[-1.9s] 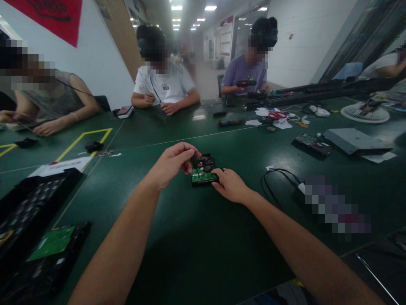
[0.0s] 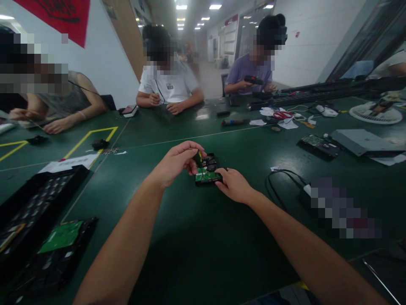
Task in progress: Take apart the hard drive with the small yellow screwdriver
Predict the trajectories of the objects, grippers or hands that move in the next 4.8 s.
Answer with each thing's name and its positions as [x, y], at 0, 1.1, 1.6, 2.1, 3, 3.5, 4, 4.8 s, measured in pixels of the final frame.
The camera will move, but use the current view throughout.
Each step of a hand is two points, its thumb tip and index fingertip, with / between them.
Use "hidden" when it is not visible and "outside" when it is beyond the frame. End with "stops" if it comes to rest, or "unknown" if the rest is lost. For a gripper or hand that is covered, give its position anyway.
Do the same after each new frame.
small yellow and black screwdriver: [199, 158] [198, 159] [200, 157] [201, 158] [198, 153] [209, 160] [247, 173] [320, 196]
left hand: [199, 151]/[203, 150] [201, 152]/[204, 152] [205, 155]/[205, 151] [205, 154]/[205, 150] [202, 150]/[201, 147] [211, 154]/[211, 151] [229, 171]/[230, 169] [228, 170]/[230, 159]
right hand: [217, 182]/[214, 173] [218, 182]/[215, 172] [217, 182]/[214, 172] [217, 182]/[214, 173] [217, 182]/[215, 170] [217, 171]/[214, 163] [249, 179]/[249, 178] [315, 196]/[317, 193]

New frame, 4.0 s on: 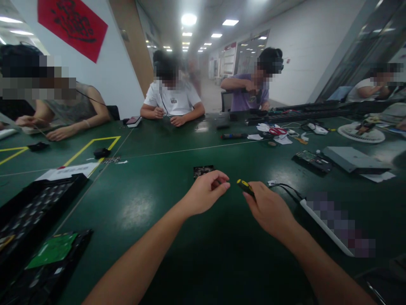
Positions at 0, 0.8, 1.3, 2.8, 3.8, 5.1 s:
small yellow and black screwdriver: [246, 186] [315, 211] [306, 225] [232, 184] [220, 177] [222, 186]
black hard drive with green circuit board: [203, 173] [203, 173] [203, 173] [203, 173] [203, 173] [207, 180]
left hand: [229, 184]/[229, 181] [228, 183]/[229, 171] [226, 171]/[229, 170] [220, 178]/[216, 176] [204, 176]/[206, 175] [208, 199]/[207, 181]
right hand: [247, 192]/[247, 191] [310, 210]/[312, 208] [302, 223]/[303, 223] [225, 185]/[219, 181] [215, 179]/[212, 178] [223, 188]/[219, 185]

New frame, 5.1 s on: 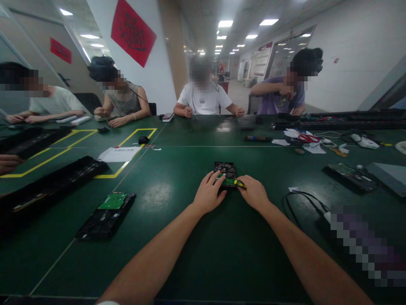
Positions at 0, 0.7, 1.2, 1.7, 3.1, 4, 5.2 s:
small yellow and black screwdriver: [239, 183] [240, 180] [239, 179] [239, 178] [245, 174] hidden [248, 173]
black hard drive with green circuit board: [226, 175] [226, 175] [226, 176] [226, 176] [224, 176] [224, 177] [224, 183]
left hand: [225, 191]/[226, 176] [226, 194]/[227, 178] [226, 194]/[227, 179] [226, 194]/[226, 178] [224, 191]/[227, 181] [221, 190]/[225, 182] [218, 198]/[225, 190]
right hand: [240, 185]/[237, 182] [238, 182]/[237, 184] [236, 182]/[238, 183] [236, 181]/[236, 181] [240, 176]/[240, 171] unknown

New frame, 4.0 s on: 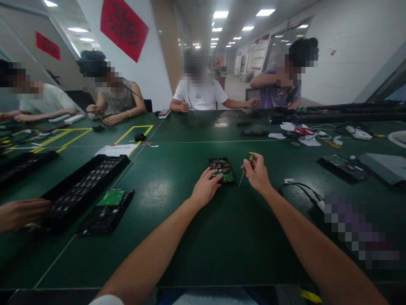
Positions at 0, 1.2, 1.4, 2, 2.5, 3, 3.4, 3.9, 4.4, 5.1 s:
left hand: [218, 183]/[222, 175] [215, 191]/[222, 183] stops

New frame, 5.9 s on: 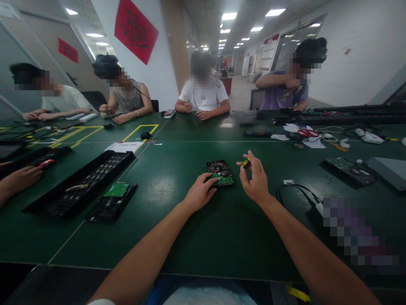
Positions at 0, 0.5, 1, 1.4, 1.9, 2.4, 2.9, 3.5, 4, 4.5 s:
left hand: [214, 189]/[218, 178] [214, 189]/[217, 178] [215, 187]/[214, 175] [215, 187]/[214, 176] [214, 187]/[214, 176] [214, 187]/[214, 176] [214, 187]/[214, 176] [214, 185]/[214, 175] [208, 178]/[207, 181] [208, 179]/[209, 180]

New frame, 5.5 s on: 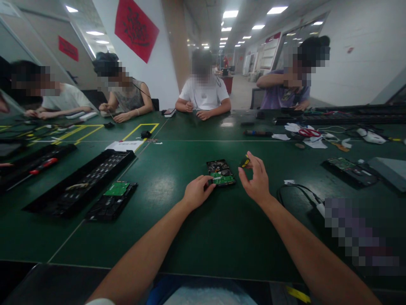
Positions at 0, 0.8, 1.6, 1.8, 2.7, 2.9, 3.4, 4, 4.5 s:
left hand: [213, 185]/[213, 178] [209, 182]/[214, 178] [209, 179]/[214, 178] [208, 181]/[214, 178] [208, 179]/[213, 178] [209, 181]/[214, 178] [208, 181]/[214, 178] [207, 180]/[214, 178] [211, 179]/[212, 170]

